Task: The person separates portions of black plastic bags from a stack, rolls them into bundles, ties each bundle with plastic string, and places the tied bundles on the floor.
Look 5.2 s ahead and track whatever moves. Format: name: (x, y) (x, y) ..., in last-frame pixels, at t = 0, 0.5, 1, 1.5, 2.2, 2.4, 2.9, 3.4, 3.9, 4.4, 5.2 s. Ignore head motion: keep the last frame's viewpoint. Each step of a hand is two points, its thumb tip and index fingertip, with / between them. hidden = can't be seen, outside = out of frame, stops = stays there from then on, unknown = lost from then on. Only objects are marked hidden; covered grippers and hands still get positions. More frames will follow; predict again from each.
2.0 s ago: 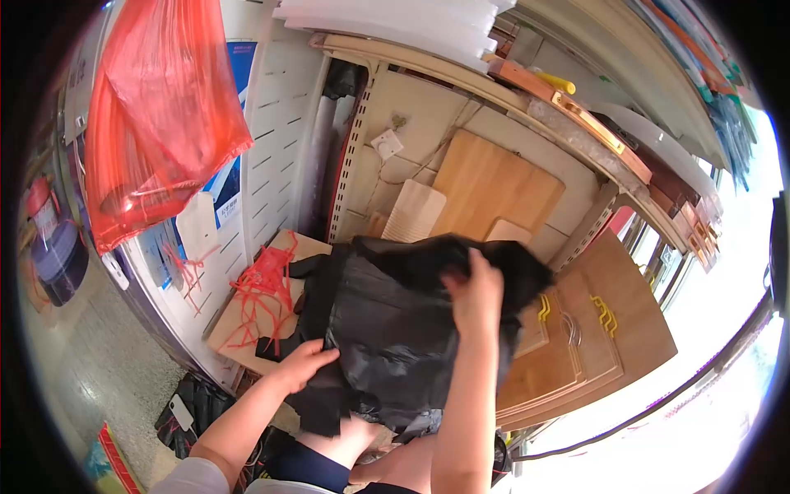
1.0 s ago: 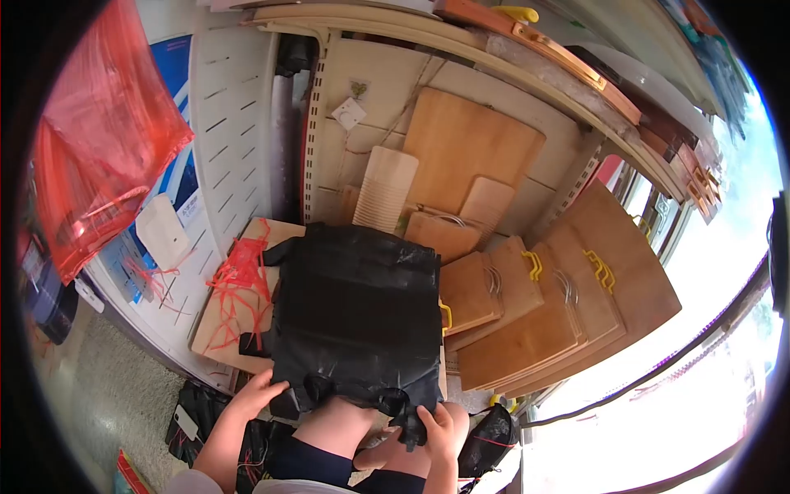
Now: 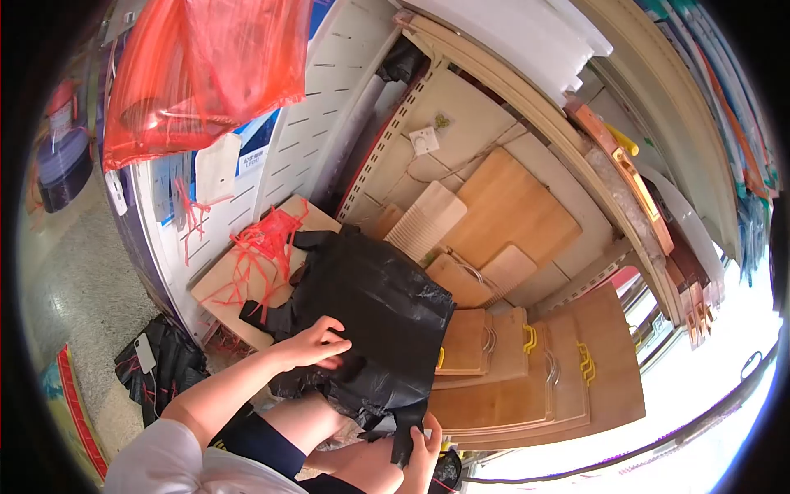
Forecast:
black plastic bag bundle: (370, 324) (370, 322) (374, 320) (378, 323) (381, 319) (384, 320) (388, 320) (392, 317) (387, 316) (394, 323) (383, 345)
left hand: (347, 344)/(342, 332) (298, 359)/(317, 349) (303, 355)/(324, 342) (304, 354)/(325, 342) (304, 355)/(325, 343) (306, 353)/(326, 342) (309, 349)/(327, 343) (315, 317)/(316, 310) (319, 316)/(312, 306) (340, 374)/(337, 368) (333, 351)/(338, 343)
right hand: (414, 429)/(429, 416) (415, 381)/(409, 368) (395, 417)/(408, 385) (404, 408)/(423, 390) (395, 381)/(400, 373) (405, 413)/(405, 388) (392, 409)/(406, 381) (392, 389)/(402, 372) (401, 383)/(410, 366) (402, 398)/(406, 391) (421, 400)/(423, 393)

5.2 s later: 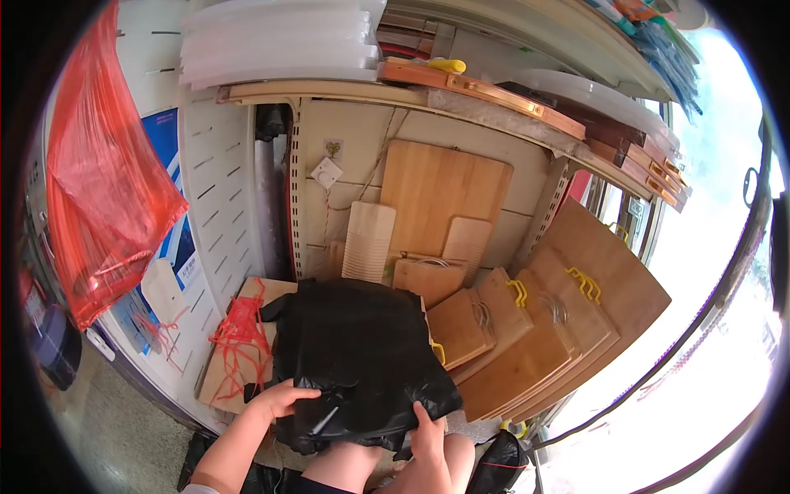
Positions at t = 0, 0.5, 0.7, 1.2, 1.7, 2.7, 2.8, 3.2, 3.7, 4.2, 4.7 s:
black plastic bag bundle: (358, 370) (362, 359) (367, 356) (376, 378) (375, 368) (368, 377) (368, 373) (355, 373) (351, 383) (351, 390) (321, 382)
left hand: (318, 395)/(323, 387) (305, 354)/(317, 357) (317, 347)/(328, 349) (316, 371)/(317, 359) (312, 374)/(307, 361) (384, 402)/(388, 379) (384, 403)/(387, 380) (333, 351)/(329, 332) (354, 377)/(349, 352) (356, 371)/(348, 349) (306, 406)/(299, 412)
right hand: (417, 404)/(419, 397) (397, 411)/(357, 426) (370, 412)/(328, 399) (459, 391)/(433, 380) (442, 349)/(440, 344) (427, 401)/(434, 394) (421, 400)/(432, 388) (365, 421)/(350, 395) (377, 417)/(394, 411) (371, 425)/(371, 409) (340, 442)/(317, 419)

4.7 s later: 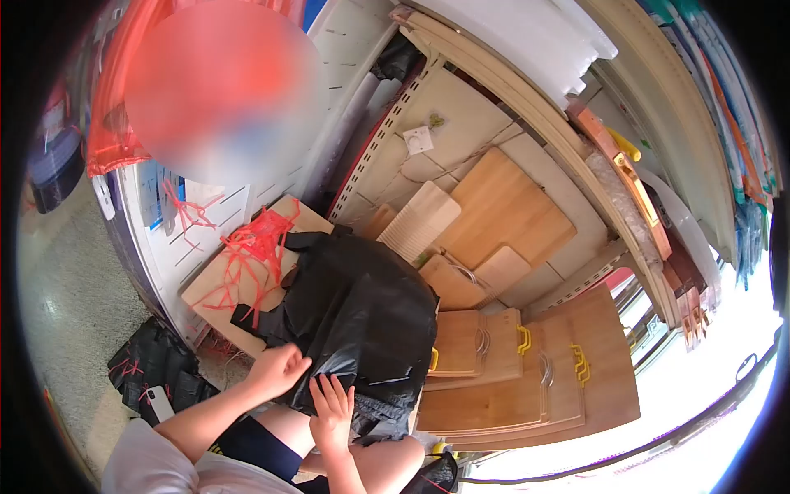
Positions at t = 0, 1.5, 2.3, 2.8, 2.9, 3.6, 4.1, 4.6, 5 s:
black plastic bag bundle: (336, 346) (334, 388) (371, 390) (385, 375) (380, 362) (358, 349) (353, 366) (345, 358) (348, 372)
red plastic string: hidden (234, 272) (312, 207) (419, 369) (416, 361) (381, 351) (371, 329) (347, 331) (344, 346)
left hand: (308, 363)/(296, 365) (239, 286)/(233, 283) (296, 204)/(296, 205) (359, 354)/(356, 361) (358, 338)/(356, 350) (340, 323)/(330, 305) (362, 348)/(369, 344) (337, 325)/(338, 325) (354, 327)/(356, 338)
right hand: (324, 411)/(314, 380) (337, 417)/(336, 402) (366, 411)/(362, 393) (396, 378)/(381, 362) (387, 366)/(376, 353) (394, 354)/(392, 344) (338, 341)/(341, 334) (364, 334)/(352, 326) (354, 353)/(347, 350)

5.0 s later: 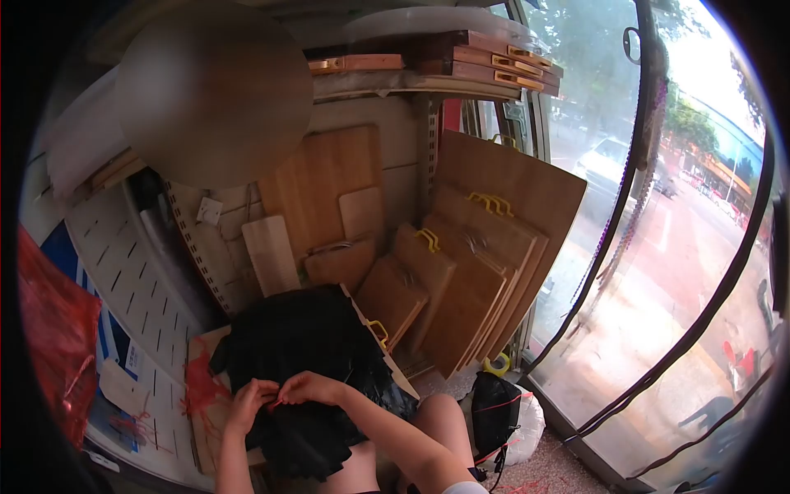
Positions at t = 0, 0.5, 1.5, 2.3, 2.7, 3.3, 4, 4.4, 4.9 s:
black plastic bag bundle: (294, 414) (291, 420) (297, 419) (291, 416) (296, 418) (295, 417) (300, 464) (254, 493) outside
red plastic string: (274, 400) (272, 402) (284, 389) (270, 399) (285, 399) (284, 412) (291, 466) outside outside
left hand: (261, 382)/(273, 387) (273, 394)/(276, 394) (278, 406)/(280, 398) (278, 411)/(275, 408) (279, 410)/(277, 405) (273, 417)/(267, 412) (290, 478)/(275, 455) outside outside
right hand: (287, 397)/(282, 399) (284, 396)/(282, 392) (285, 399)/(284, 405) (285, 409)/(283, 407) (287, 407)/(285, 410) (296, 413)/(295, 395) (280, 415)/(277, 410) (253, 419)/(249, 415) (279, 442)/(275, 438)

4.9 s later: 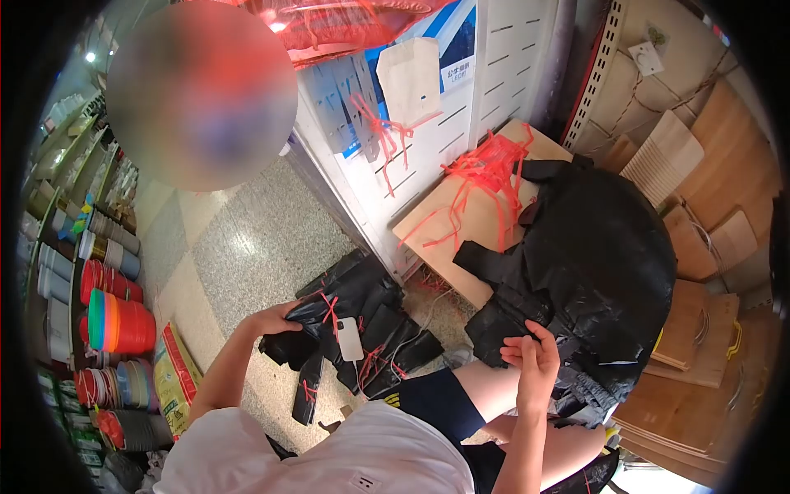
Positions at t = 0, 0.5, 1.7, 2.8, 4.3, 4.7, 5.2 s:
white smartphone: (349, 338) (348, 337) (341, 337) (364, 281) hidden hidden hidden
left hand: (302, 330)/(309, 302) (335, 352)/(338, 337) (355, 360)/(357, 348) (368, 292)/(366, 284) (533, 282)/(558, 267) (536, 274)/(567, 265) (572, 267)/(563, 251)
right hand: (529, 337)/(527, 324) (521, 367)/(517, 359) (511, 377)/(508, 374) (511, 378)/(509, 375) (623, 371)/(632, 352) (620, 363)/(626, 340) (634, 360)/(648, 346)

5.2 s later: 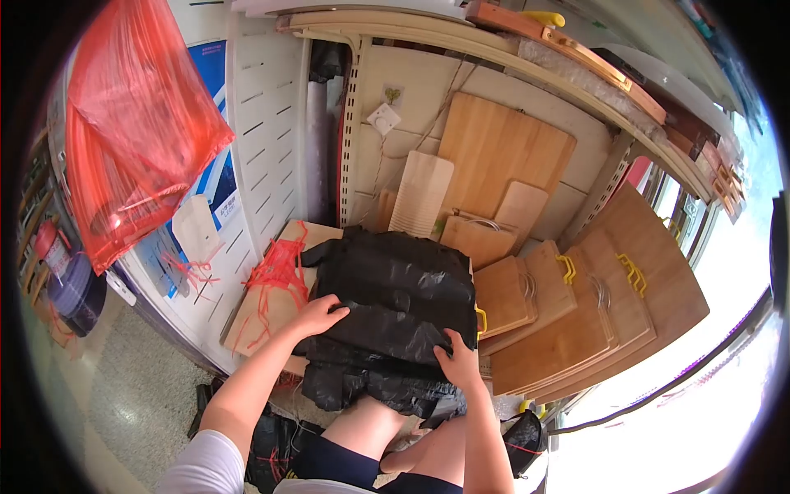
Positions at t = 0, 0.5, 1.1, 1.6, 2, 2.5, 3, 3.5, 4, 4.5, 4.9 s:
black plastic bag bundle: (393, 315) (389, 308) (383, 339) (399, 336) (399, 336) (373, 342) (372, 348) (363, 342) (373, 358) (349, 359) (349, 382)
left hand: (347, 312)/(340, 305) (367, 344)/(363, 330) (382, 368)/(387, 360) (366, 367)/(373, 354) (361, 367)/(366, 356) (363, 367)/(358, 351) (365, 380)/(356, 351) (357, 378)/(339, 332) (364, 359)/(343, 334) (344, 341)/(346, 330) (342, 342)/(340, 331)
right hand: (440, 345)/(447, 329) (443, 364)/(441, 344) (418, 399)/(423, 402) (459, 377)/(455, 372) (447, 370)/(456, 357) (373, 408)/(377, 382) (388, 357)/(409, 324) (374, 363)/(373, 339) (383, 363)/(376, 361) (364, 387)/(379, 368) (354, 402)/(355, 391)

